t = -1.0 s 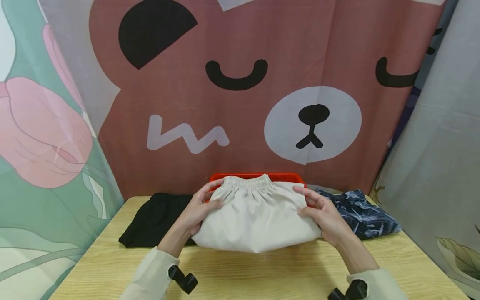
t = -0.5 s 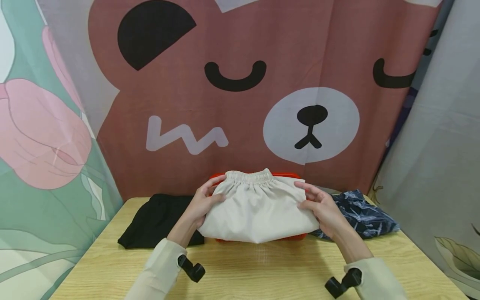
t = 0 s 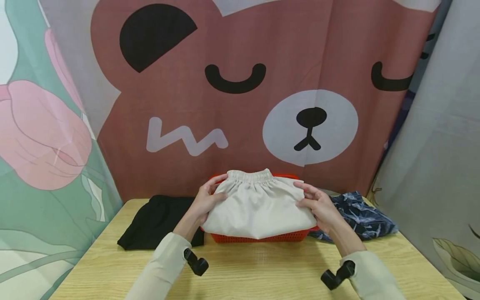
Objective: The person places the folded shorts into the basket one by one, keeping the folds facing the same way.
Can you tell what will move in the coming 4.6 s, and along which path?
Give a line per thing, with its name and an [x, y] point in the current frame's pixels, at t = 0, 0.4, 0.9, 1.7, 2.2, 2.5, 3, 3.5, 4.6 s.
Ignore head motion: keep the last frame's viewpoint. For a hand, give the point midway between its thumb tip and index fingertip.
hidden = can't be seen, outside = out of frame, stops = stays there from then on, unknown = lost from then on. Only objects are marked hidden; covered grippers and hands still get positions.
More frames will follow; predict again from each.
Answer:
left hand: [230, 185] [231, 183] [231, 181] [231, 186] [231, 192] [231, 193] stops
right hand: [296, 192] [295, 190] [295, 187] [288, 192] [286, 196] stops

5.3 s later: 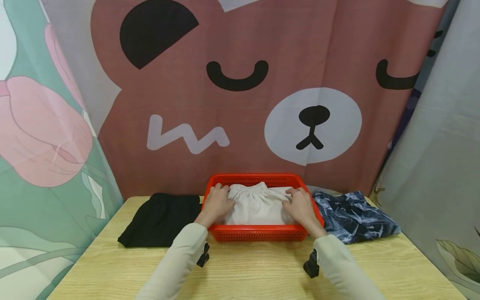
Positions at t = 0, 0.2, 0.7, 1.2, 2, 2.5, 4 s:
left hand: [234, 196] [233, 197] [232, 196] [227, 196] [202, 195] [186, 207] [188, 234]
right hand: [288, 197] [287, 196] [283, 192] [274, 189] [246, 193] [225, 197] [204, 219]

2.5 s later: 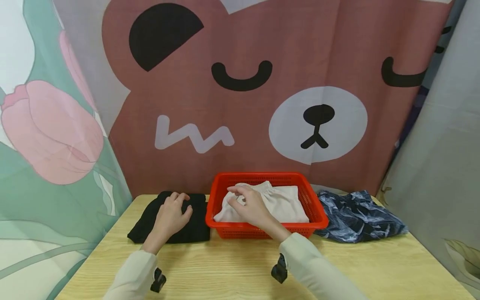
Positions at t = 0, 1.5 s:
left hand: [192, 204] [194, 231]
right hand: [230, 195] [209, 216]

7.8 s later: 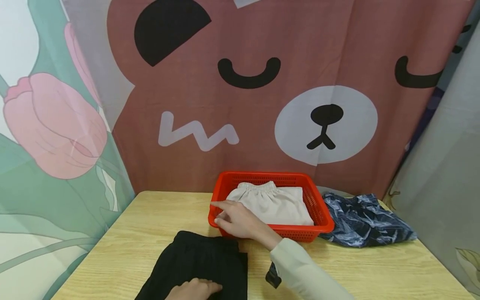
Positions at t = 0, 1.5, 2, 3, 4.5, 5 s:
left hand: outside [191, 247] [170, 244] [171, 256] [181, 258] [178, 260]
right hand: [214, 212] [248, 221] [250, 237] [248, 261] [239, 264] [235, 269]

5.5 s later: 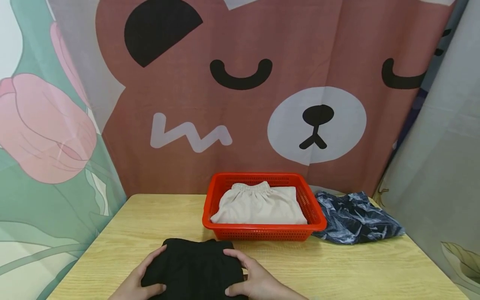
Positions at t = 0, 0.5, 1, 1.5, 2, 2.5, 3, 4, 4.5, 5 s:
folded black shorts: [193, 275] [188, 273] [196, 266] [213, 257] [224, 252] [235, 246] [243, 239] [254, 224] [256, 218] [261, 211]
left hand: [168, 265] [160, 263] [165, 253] [180, 239] [193, 231] [203, 223] [210, 217] [223, 204] [226, 197] [231, 191]
right hand: [226, 273] [224, 267] [233, 251] [248, 239] [258, 233] [267, 227] [274, 220] [285, 211] [287, 206] [291, 199]

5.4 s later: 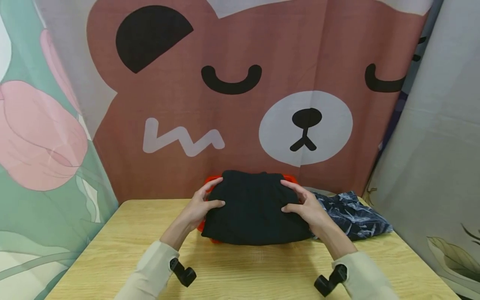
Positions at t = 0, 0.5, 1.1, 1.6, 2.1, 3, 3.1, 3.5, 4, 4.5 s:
folded black shorts: [253, 208] [250, 203] [252, 198] [252, 199] stops
left hand: [226, 190] [226, 187] [229, 185] [229, 188] [229, 190] [228, 196] [228, 197] [227, 199] stops
right hand: [283, 195] [279, 190] [279, 186] [278, 186] [277, 190] [278, 199] [279, 199] [280, 200] [281, 202] [282, 204]

